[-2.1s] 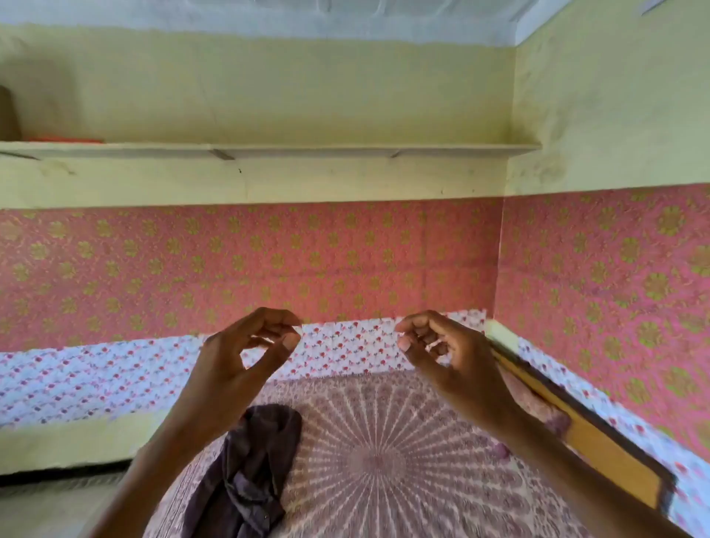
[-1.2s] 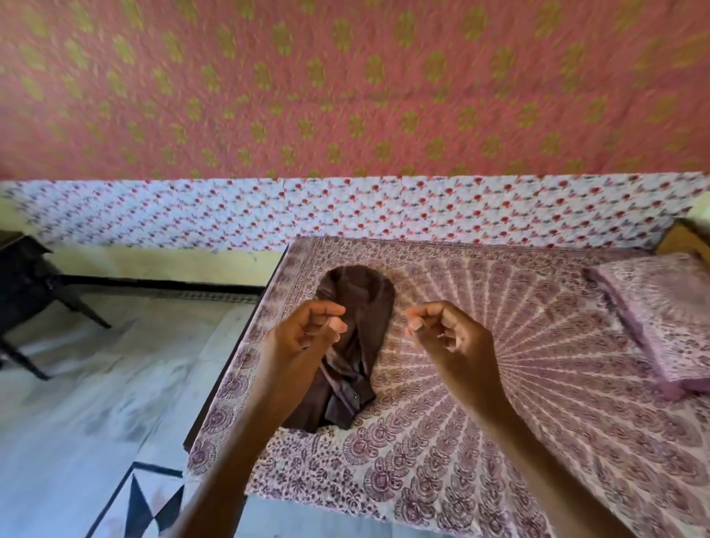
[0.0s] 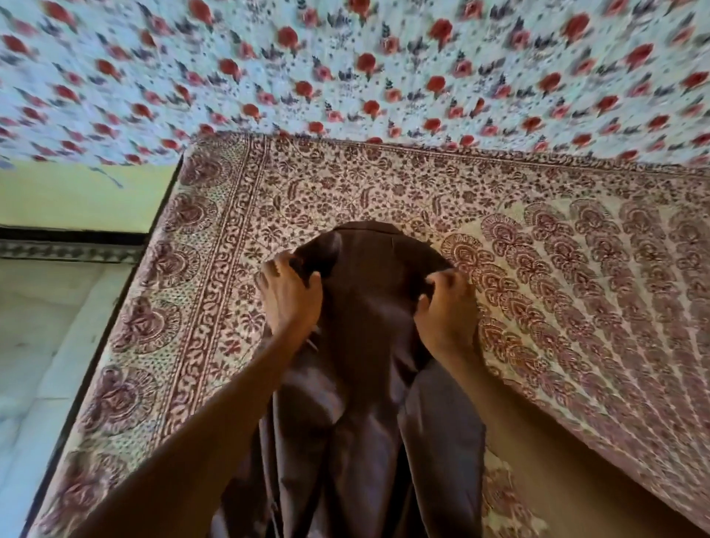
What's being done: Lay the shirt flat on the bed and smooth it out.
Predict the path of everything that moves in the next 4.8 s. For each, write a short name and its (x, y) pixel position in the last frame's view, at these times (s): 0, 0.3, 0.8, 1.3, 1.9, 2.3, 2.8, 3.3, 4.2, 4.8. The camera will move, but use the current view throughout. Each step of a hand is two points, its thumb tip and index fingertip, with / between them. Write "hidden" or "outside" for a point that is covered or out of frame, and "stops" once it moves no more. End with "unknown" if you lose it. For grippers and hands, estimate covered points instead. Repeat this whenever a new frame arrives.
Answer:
dark brown long-sleeved shirt: (366, 416) (364, 398) (358, 444) hidden hidden hidden hidden hidden (564, 523) (566, 485)
left hand: (317, 276)/(288, 260) (309, 242)/(307, 265) (331, 362)/(318, 370) unknown
right hand: (423, 297)/(429, 281) (444, 272)/(444, 285) (474, 319)/(471, 328) unknown

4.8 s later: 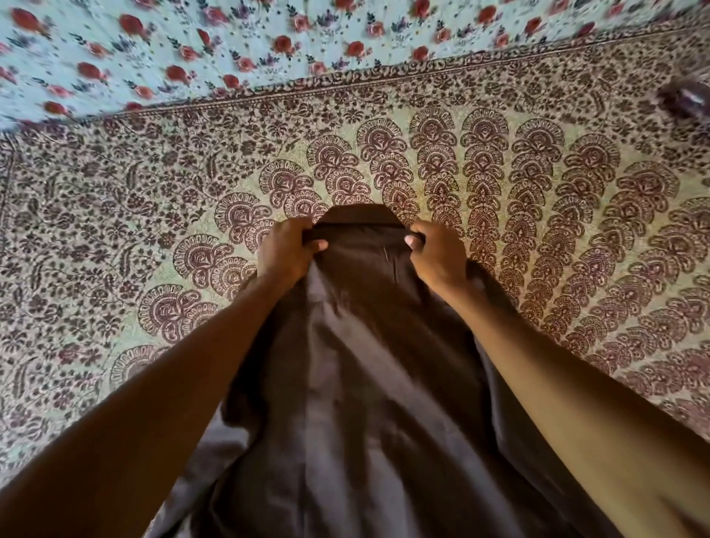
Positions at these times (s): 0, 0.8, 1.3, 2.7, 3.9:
dark brown long-sleeved shirt: (372, 410) (396, 415) (403, 417) (364, 401) (386, 413)
left hand: (324, 245)/(312, 232) (372, 292)/(365, 270) (418, 306)/(408, 264) (220, 268)/(215, 269) (347, 271)/(317, 270)
right hand: (414, 239)/(414, 246) (483, 238)/(491, 256) (508, 254)/(523, 261) (325, 274)/(350, 243) (360, 293)/(378, 296)

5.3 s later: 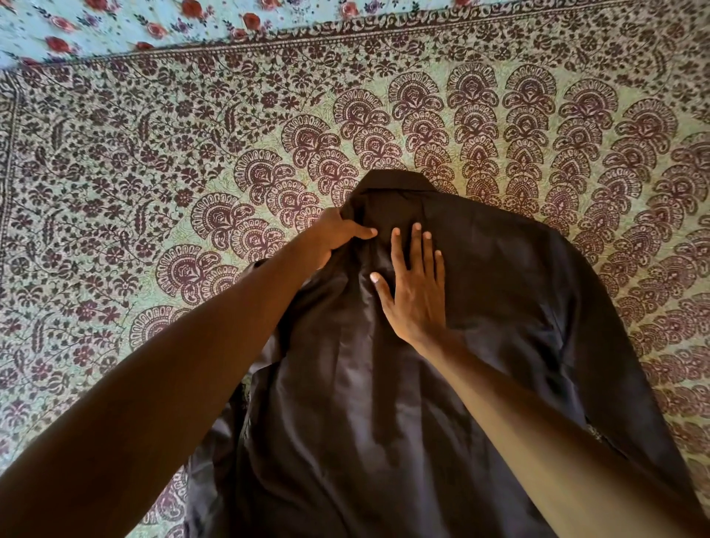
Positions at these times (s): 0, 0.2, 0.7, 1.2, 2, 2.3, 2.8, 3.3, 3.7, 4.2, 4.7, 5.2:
dark brown long-sleeved shirt: (405, 388) (405, 387) (406, 387) (406, 388) (398, 383) (394, 383) (404, 379) (407, 367) (404, 373) (412, 392) (399, 411) (403, 458)
left hand: (379, 236)/(369, 223) (380, 229)/(380, 216) (395, 221)/(378, 211) (380, 217)/(373, 200) (294, 211)/(268, 207) (266, 216)/(251, 220) (376, 267)/(375, 239) (434, 266)/(420, 214) (448, 287)/(451, 240) (519, 398)/(513, 329) outside/(507, 515) outside
right hand: (376, 272)/(401, 233) (374, 282)/(383, 243) (376, 282)/(384, 245) (376, 283)/(387, 246) (343, 263)/(372, 229) (341, 271)/(375, 230) (430, 229)/(424, 220) (549, 227)/(560, 212) (558, 271)/(594, 253) (669, 270)/(683, 259) outside outside

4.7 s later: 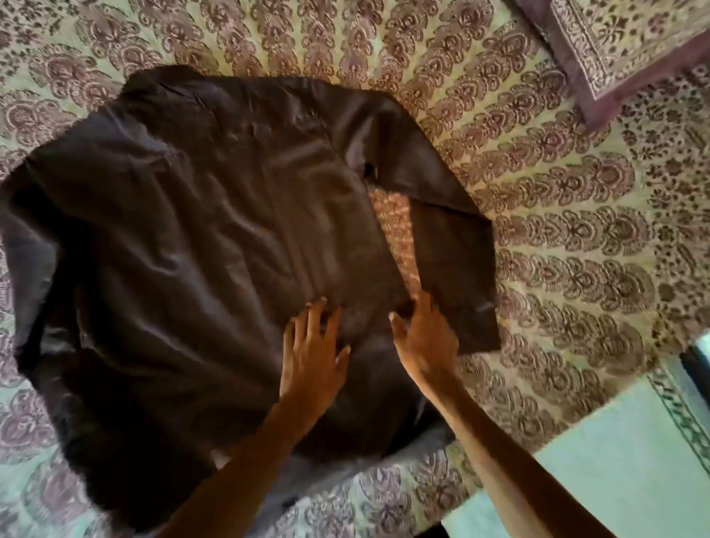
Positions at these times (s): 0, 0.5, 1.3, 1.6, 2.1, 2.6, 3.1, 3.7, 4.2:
dark brown long-sleeved shirt: (238, 277) (240, 304) (263, 315) (265, 318) (261, 342) (248, 341) (202, 362) (200, 357) (239, 328)
left hand: (347, 350)/(336, 310) (430, 490)/(400, 426) (334, 499)/(349, 471) outside/(364, 505) (120, 536)/(117, 511) (108, 464)/(108, 452) outside/(4, 493) (163, 522)/(205, 529) outside/(185, 531)
right hand: (394, 311)/(416, 293) (437, 412)/(437, 425) (448, 407)/(460, 423) (458, 409)/(466, 415) (322, 495)/(317, 484) (157, 502)/(183, 510) outside/(166, 512) outside outside

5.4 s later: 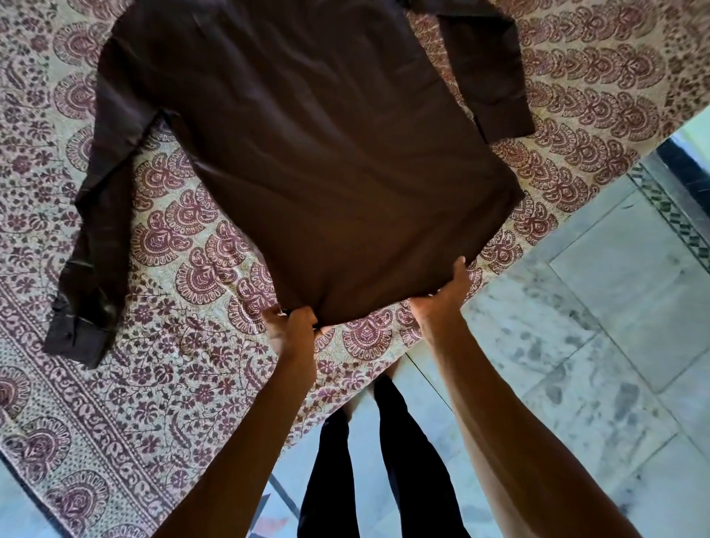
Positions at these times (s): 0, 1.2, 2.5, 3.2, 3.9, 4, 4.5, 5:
dark brown long-sleeved shirt: (322, 133) (335, 145) (331, 132) (324, 129) (326, 137) (327, 135) (332, 142) (332, 144)
left hand: (311, 319)/(293, 303) (410, 284)/(406, 278) (283, 259)/(245, 264) (278, 281)/(291, 281) (260, 325)/(241, 324) (271, 311)/(248, 308) (371, 312)/(367, 315) (374, 285)/(364, 278)
right hand: (449, 253)/(432, 251) (455, 274)/(460, 278) (529, 201)/(539, 194) (416, 235)/(414, 224) (359, 289)/(366, 243) (367, 275)/(373, 240) (423, 300)/(416, 276) (463, 244)/(466, 226)

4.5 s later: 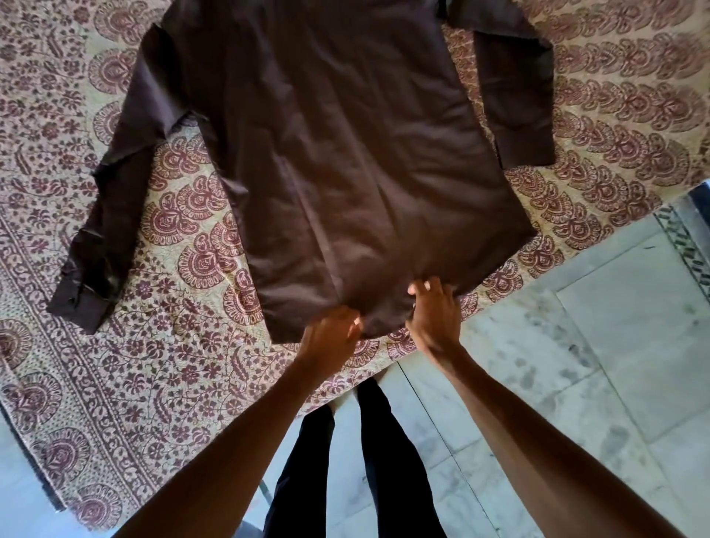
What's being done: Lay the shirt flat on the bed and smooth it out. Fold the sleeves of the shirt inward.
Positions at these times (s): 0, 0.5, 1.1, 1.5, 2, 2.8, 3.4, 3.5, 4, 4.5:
dark brown long-sleeved shirt: (344, 150) (344, 151) (347, 136) (345, 125) (401, 63) outside outside outside outside (359, 40)
left hand: (360, 321)/(356, 323) (366, 296)/(358, 287) (449, 267)/(453, 242) (448, 311)/(461, 294) (498, 81)/(504, 63) outside (593, 10)/outside (592, 3)/outside outside outside
right hand: (413, 317)/(410, 292) (462, 268)/(467, 250) (522, 216)/(534, 219) (523, 154)/(560, 155) (602, 32)/(594, 52) outside outside outside outside outside

